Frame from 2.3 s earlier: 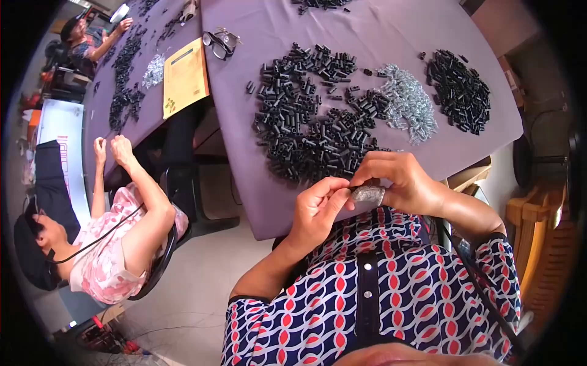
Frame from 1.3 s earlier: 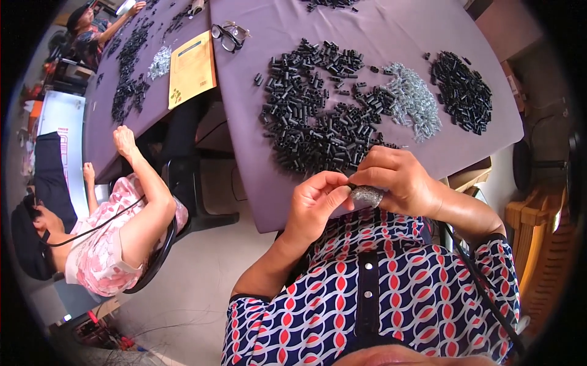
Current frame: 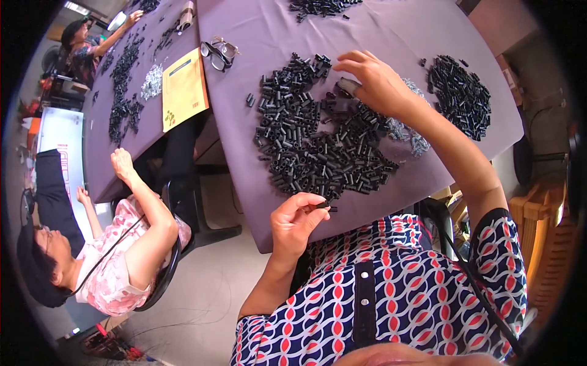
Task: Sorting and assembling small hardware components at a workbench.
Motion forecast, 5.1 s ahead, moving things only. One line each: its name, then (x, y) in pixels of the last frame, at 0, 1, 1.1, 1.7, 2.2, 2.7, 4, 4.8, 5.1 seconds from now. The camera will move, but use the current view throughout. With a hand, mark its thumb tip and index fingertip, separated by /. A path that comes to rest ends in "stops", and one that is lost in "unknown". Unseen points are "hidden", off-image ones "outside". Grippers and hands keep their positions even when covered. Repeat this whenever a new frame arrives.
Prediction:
small black plastic cap: (323, 205) (322, 203) (322, 203) (323, 204) (321, 200) (330, 191) (356, 200) (362, 194) (367, 198)
left hand: (322, 210)/(320, 200) (321, 207)/(321, 200) (320, 207)/(321, 199) (320, 209)/(323, 199) (317, 203)/(319, 194) (320, 197)/(325, 185) (349, 197)/(357, 212) (353, 191)/(362, 192) (368, 200)/(373, 204)
right hand: (353, 85)/(336, 70) (342, 107)/(331, 95) (330, 107)/(312, 92) (333, 107)/(321, 101) (305, 76)/(299, 72) (351, 161)/(342, 151) (388, 209)/(370, 206) (369, 204)/(356, 173) (372, 214)/(360, 189)

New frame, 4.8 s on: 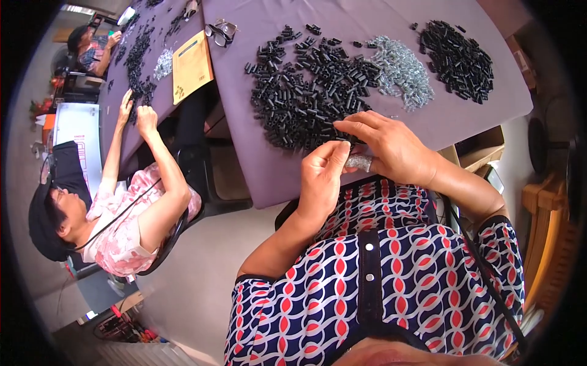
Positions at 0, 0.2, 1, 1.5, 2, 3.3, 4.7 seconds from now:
small black plastic cap: (351, 146) (358, 151) hidden hidden hidden (367, 156) (387, 118)
left hand: (342, 143)/(353, 146) (358, 152)/(365, 159) (354, 147)/(359, 145) (348, 145)/(352, 140) (345, 148)/(350, 142) (369, 165)/(375, 162) (382, 122)/(383, 116)
right hand: (360, 157)/(343, 123) (364, 169)/(349, 142) (369, 165)/(345, 131) (368, 165)/(328, 112) (363, 162)/(332, 130) (366, 172)/(355, 141) (400, 123)/(400, 116)

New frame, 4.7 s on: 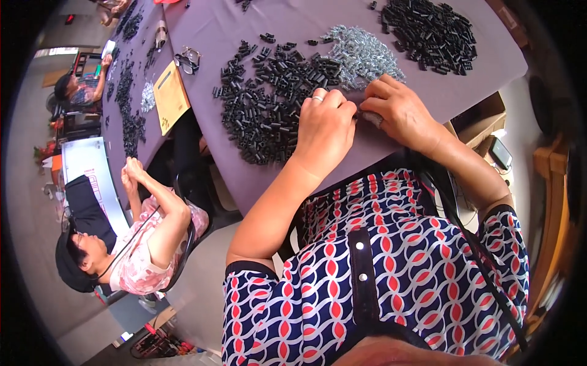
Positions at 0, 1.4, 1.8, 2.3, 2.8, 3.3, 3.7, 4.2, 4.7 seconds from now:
small black plastic cap: (356, 114) (322, 149) (330, 162) (329, 180) (283, 157) (292, 160) stops
left hand: (351, 119)/(351, 112) (313, 148)/(312, 140) (327, 166)/(329, 156) (327, 186)/(331, 172) (285, 164)/(282, 156) (292, 166)/(289, 159) stops
right hand: (371, 116)/(369, 109) (346, 148)/(333, 138) (352, 163)/(340, 153) (340, 182)/(329, 170) (259, 111)/(229, 108) (280, 92)/(263, 88) (258, 67)/(241, 65) (286, 103)/(252, 103) (258, 79)/(225, 70)

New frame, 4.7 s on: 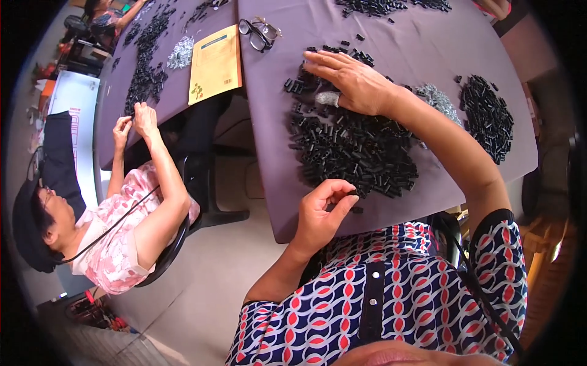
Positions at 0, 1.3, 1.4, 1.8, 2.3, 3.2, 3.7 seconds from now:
right hand: (337, 94)/(310, 67) (348, 116)/(320, 92) (356, 125)/(337, 92) (355, 122)/(350, 80) (344, 109)/(337, 71) (353, 116)/(356, 77) (374, 153)/(374, 109)

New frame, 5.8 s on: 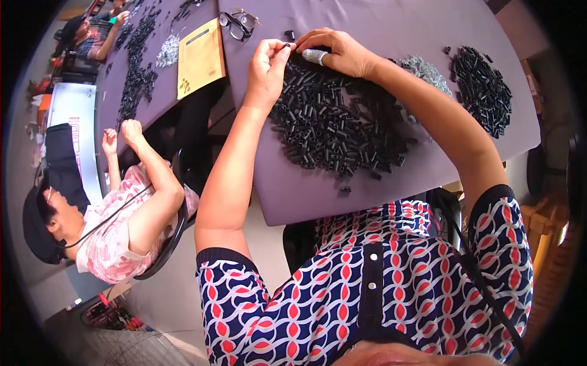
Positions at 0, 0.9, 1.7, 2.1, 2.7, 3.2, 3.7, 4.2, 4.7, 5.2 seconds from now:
small black plastic cap: (287, 46) (263, 66) (284, 46) (281, 59) (237, 51) (287, 60) (291, 49) (327, 45) (391, 100) (377, 108)
handful of black plastic caps: hidden hidden hidden hidden hidden outside outside outside (366, 24) (377, 55)
left hand: (287, 49)/(287, 47) (264, 68)/(264, 66) (284, 50)/(282, 45) (279, 61)/(279, 58) (240, 51)/(235, 48) (284, 61)/(283, 59) (289, 52)/(285, 44) (326, 46)/(323, 44) (387, 103)/(385, 93) (377, 112)/(374, 103)
right hand: (308, 56)/(299, 47) (386, 45)/(375, 35) (316, 43)/(308, 29) (297, 75)/(291, 66) (350, 64)/(340, 51) (326, 78)/(322, 58) outside outside (355, 30)/(354, 19) (370, 61)/(365, 44)

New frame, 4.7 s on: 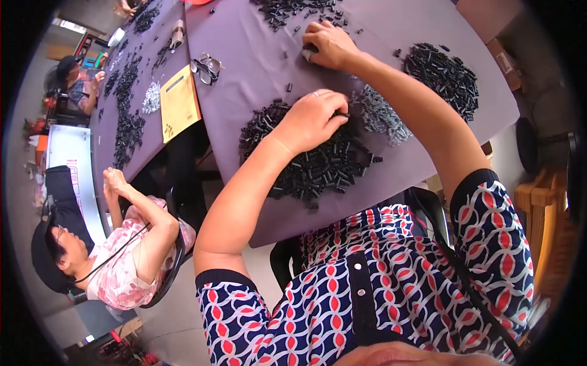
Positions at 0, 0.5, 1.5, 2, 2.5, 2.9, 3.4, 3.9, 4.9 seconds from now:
small black plastic cap: (345, 115) (333, 126) (337, 164) (332, 165) (326, 164) (336, 170) (340, 172) (334, 173) (321, 169)
handful of black plastic caps: (316, 47) (329, 75) (338, 74) (338, 74) (338, 74) (338, 74) (338, 74) (333, 74) (339, 96)
left hand: (342, 119)/(339, 110) (334, 130)/(329, 122) (337, 169)/(335, 160) (330, 170)/(331, 163) (324, 170)/(323, 162) (333, 177)/(331, 164) (339, 178)/(338, 168) (332, 178)/(332, 168) (319, 174)/(318, 164)
right hand: (309, 55)/(307, 44) (326, 81)/(318, 67) (398, 39)/(395, 34) (369, 61)/(364, 55) (365, 63)/(359, 57) (390, 108)/(377, 96) (391, 129)/(373, 111) (354, 99)/(342, 87) (302, 66)/(298, 65)

